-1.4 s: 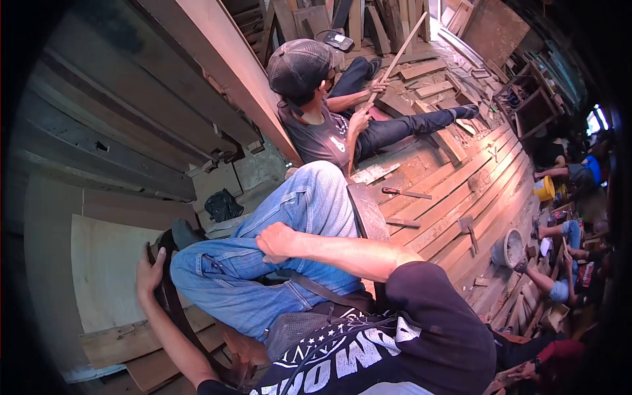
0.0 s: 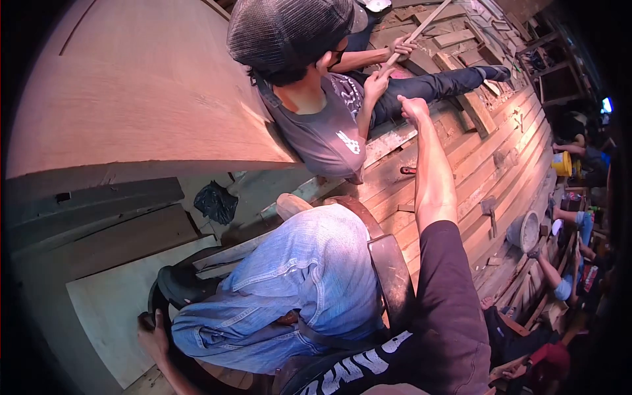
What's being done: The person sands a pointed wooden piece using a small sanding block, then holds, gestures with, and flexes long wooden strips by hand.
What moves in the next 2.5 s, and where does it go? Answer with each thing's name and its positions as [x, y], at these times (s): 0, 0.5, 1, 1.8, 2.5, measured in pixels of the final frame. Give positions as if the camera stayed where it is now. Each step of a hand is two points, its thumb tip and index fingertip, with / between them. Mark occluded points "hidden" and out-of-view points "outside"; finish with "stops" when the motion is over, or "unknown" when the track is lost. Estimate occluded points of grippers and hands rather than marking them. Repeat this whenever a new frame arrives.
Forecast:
left hand: [157, 312]/[147, 314] [157, 311]/[148, 317] [156, 312]/[149, 317] [152, 290]/[142, 301] [153, 290]/[143, 300]
right hand: [398, 96]/[402, 107] [396, 91]/[402, 101] [397, 91]/[403, 101] [360, 245]/[362, 242] [345, 210]/[351, 207]

